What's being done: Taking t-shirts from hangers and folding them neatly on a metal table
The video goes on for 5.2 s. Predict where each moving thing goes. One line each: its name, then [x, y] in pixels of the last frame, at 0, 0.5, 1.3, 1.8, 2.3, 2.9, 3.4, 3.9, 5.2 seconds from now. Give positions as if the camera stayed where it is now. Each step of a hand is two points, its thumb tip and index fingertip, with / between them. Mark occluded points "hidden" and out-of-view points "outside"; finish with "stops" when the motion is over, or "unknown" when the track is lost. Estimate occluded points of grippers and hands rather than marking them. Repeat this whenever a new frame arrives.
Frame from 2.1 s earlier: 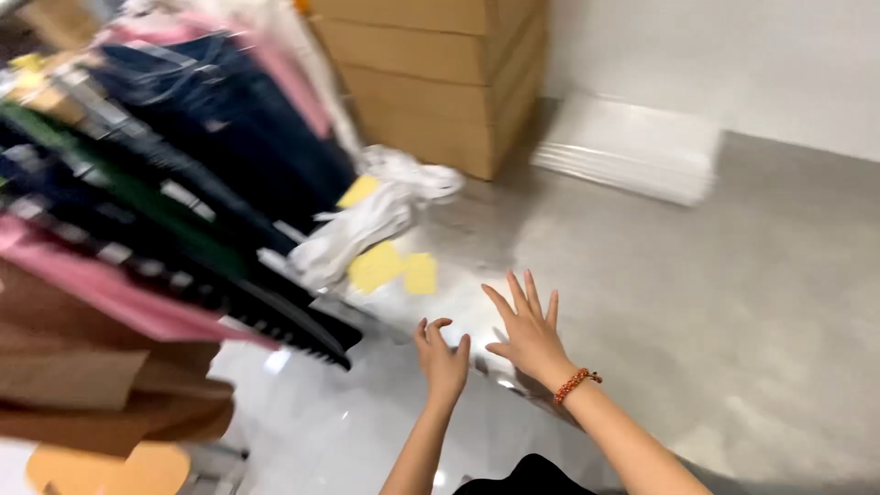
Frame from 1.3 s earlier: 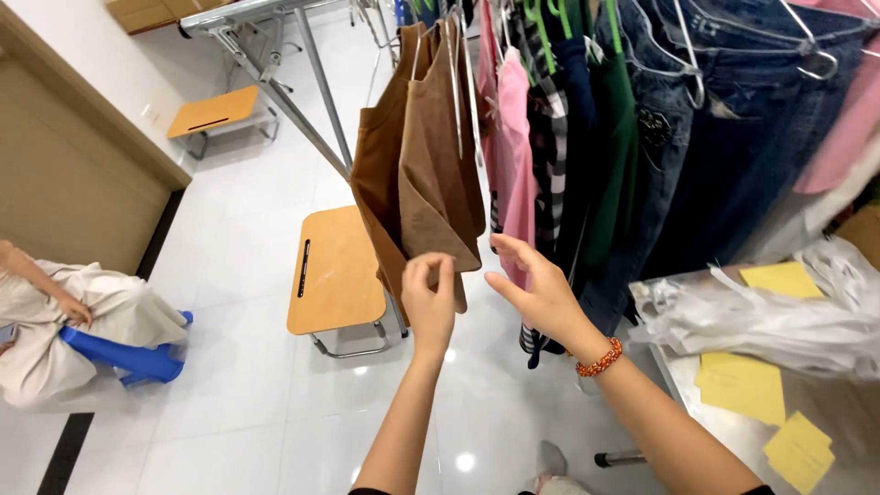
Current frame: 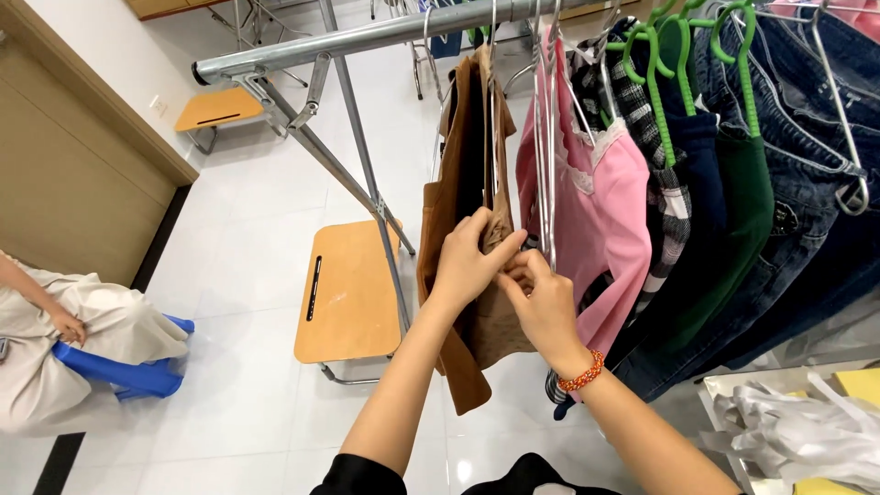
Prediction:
tan patterned t-shirt: [498, 241] [495, 262] [516, 297] [513, 299] [524, 298] [529, 310] [564, 380] [563, 440] outside
silver wire hanger: [492, 124] [492, 124] [492, 153] [484, 148] [478, 163] [475, 159] [491, 201] [504, 268] [504, 268]
left hand: [522, 236]/[494, 240] [507, 272]/[489, 265] [504, 268]/[491, 277] [493, 263]/[476, 241] [486, 269]/[462, 242] [483, 260]/[449, 214] [505, 289]/[487, 253] [532, 336]/[481, 294] outside
right hand: [496, 276]/[506, 270] [503, 294]/[509, 291] [505, 297]/[504, 272] [535, 300]/[529, 287] [556, 304]/[553, 297] [552, 267]/[552, 254] [580, 301]/[572, 291] [600, 368]/[581, 369] outside

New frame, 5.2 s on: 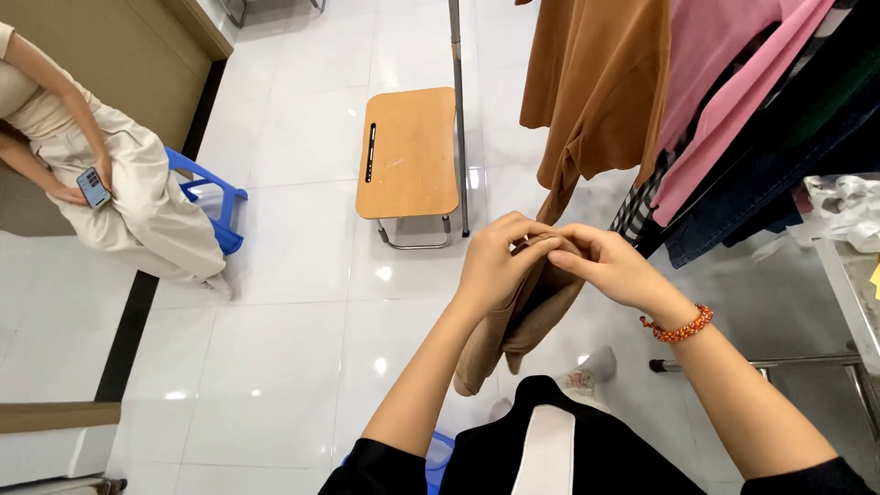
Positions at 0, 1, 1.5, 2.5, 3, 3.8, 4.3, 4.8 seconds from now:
tan patterned t-shirt: [523, 309] [622, 240] [616, 243] [700, 190] [733, 192] [767, 178] [764, 259] [730, 315]
left hand: [557, 243]/[558, 235] [524, 223]/[522, 231] [585, 171]/[583, 179] [719, 152]/[728, 145] [770, 152]/[783, 145] [810, 124]/[844, 114] [730, 191]/[756, 158] [640, 278]/[646, 258]
right hand: [550, 255]/[536, 238] [726, 148]/[722, 150] [690, 191]/[682, 194] [750, 147]/[765, 120] [777, 149]/[797, 138] [845, 107]/[850, 87] [794, 171]/[808, 166] [806, 194]/[841, 195]

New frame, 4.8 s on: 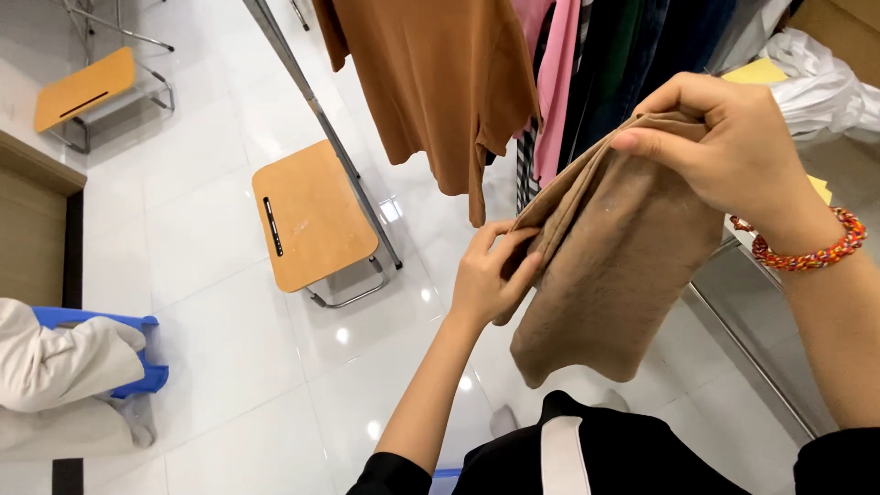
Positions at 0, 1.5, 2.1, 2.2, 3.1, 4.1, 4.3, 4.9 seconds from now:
tan patterned t-shirt: [612, 254] [585, 241] [648, 280] [660, 291] outside outside outside outside
left hand: [536, 253]/[534, 233] [389, 238]/[402, 231] [437, 217]/[447, 216] [450, 213]/[458, 209] [720, 244]/[740, 241] outside outside outside
right hand: [615, 138]/[638, 129] [693, 168]/[696, 158] [784, 244]/[778, 227] [796, 270]/[797, 241] outside outside outside outside

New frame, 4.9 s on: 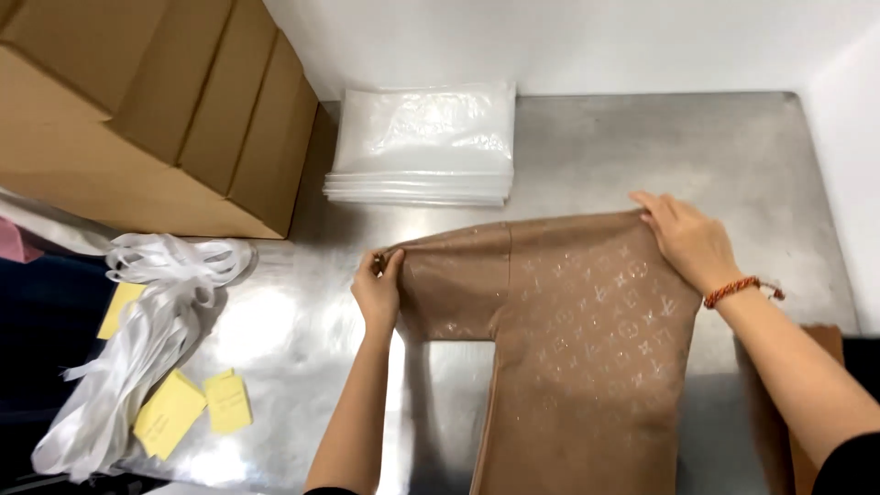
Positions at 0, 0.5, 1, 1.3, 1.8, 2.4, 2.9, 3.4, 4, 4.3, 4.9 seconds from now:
tan patterned t-shirt: [577, 337] [591, 307] [586, 296] [587, 302] [600, 315] [599, 338] [601, 317] [602, 314] [599, 336] [594, 341] [597, 363]
left hand: [400, 252]/[394, 260] [444, 252]/[411, 230] [445, 276]/[424, 225] [450, 284]/[437, 216] [589, 333]/[611, 299] [512, 329]/[504, 291] [541, 221]/[531, 207] [543, 223]/[547, 212] [548, 238]/[540, 233] [544, 241]/[543, 214] [537, 263]/[545, 257]
right hand: [647, 216]/[635, 197] [633, 196]/[630, 180] [474, 306]/[480, 271] [484, 247]/[498, 218] [598, 288]/[551, 303] [631, 343]/[651, 312] [670, 230]/[689, 216] [675, 220]/[678, 216] [655, 237]/[660, 212] [652, 254]/[661, 232] [676, 282]/[684, 281]

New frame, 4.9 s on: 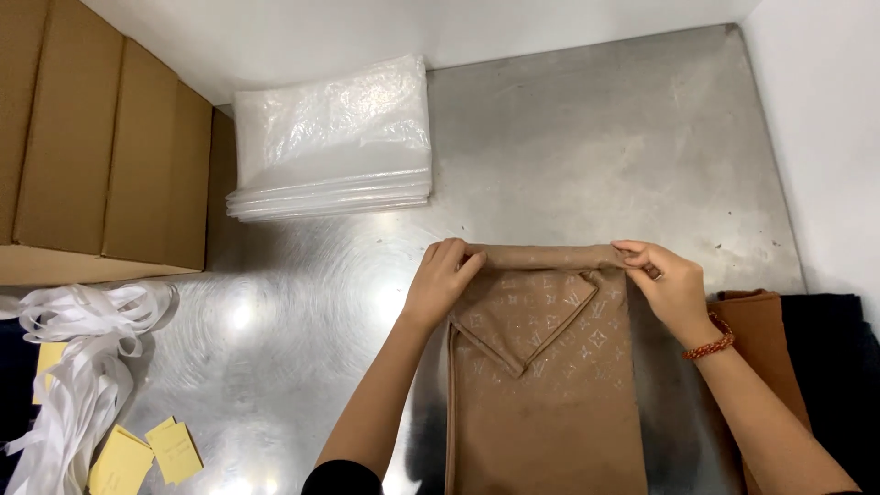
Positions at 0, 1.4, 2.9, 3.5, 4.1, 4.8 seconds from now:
tan patterned t-shirt: [543, 364] [547, 419] [530, 404] [530, 406] [525, 408] [521, 390]
left hand: [473, 265]/[480, 258] [462, 338]/[469, 331] [454, 325]/[454, 304] [462, 319]/[457, 278] [452, 361]/[448, 345] [455, 344]/[455, 304]
right hand: [619, 266]/[626, 266] [640, 327]/[607, 310] [594, 328]/[587, 306] [578, 328]/[579, 287] [584, 369]/[574, 337] [563, 340]/[560, 301]

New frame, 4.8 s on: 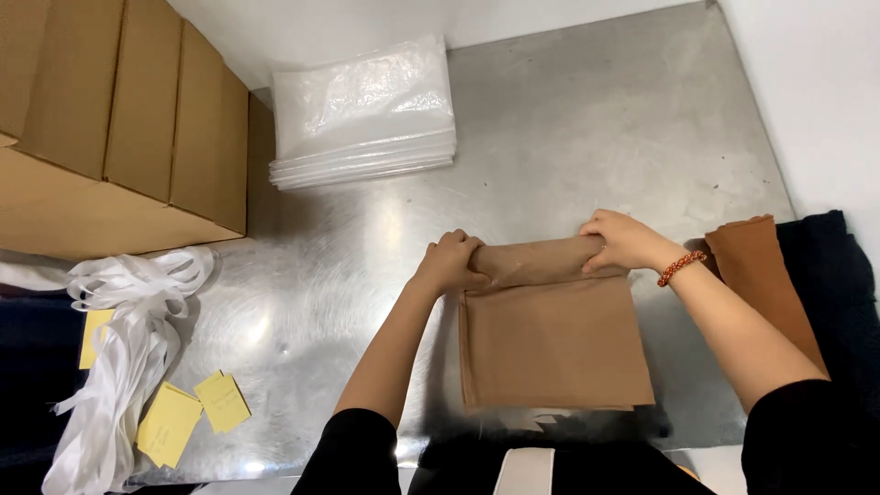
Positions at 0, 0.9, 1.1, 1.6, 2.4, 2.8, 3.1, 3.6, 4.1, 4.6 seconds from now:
tan patterned t-shirt: [550, 323] [552, 318] [552, 322] [548, 358] [604, 389] [743, 337] [755, 349] [753, 338] stops
left hand: [487, 285]/[484, 252] [491, 298]/[478, 282] [489, 311]/[486, 261] [495, 374]/[498, 356] [545, 341]/[562, 324] [650, 369]/[722, 359] [693, 348]/[745, 322] [683, 328]/[738, 315] [608, 300]/[629, 264] [426, 305]/[422, 277]
right hand: [586, 276]/[579, 245] [579, 286]/[588, 249] [581, 307]/[587, 266] [600, 367]/[608, 353] [633, 427]/[648, 385] [735, 396]/[772, 362] [730, 408]/[768, 372] [717, 365]/[765, 334] [676, 288]/[718, 249] [548, 263]/[555, 224]

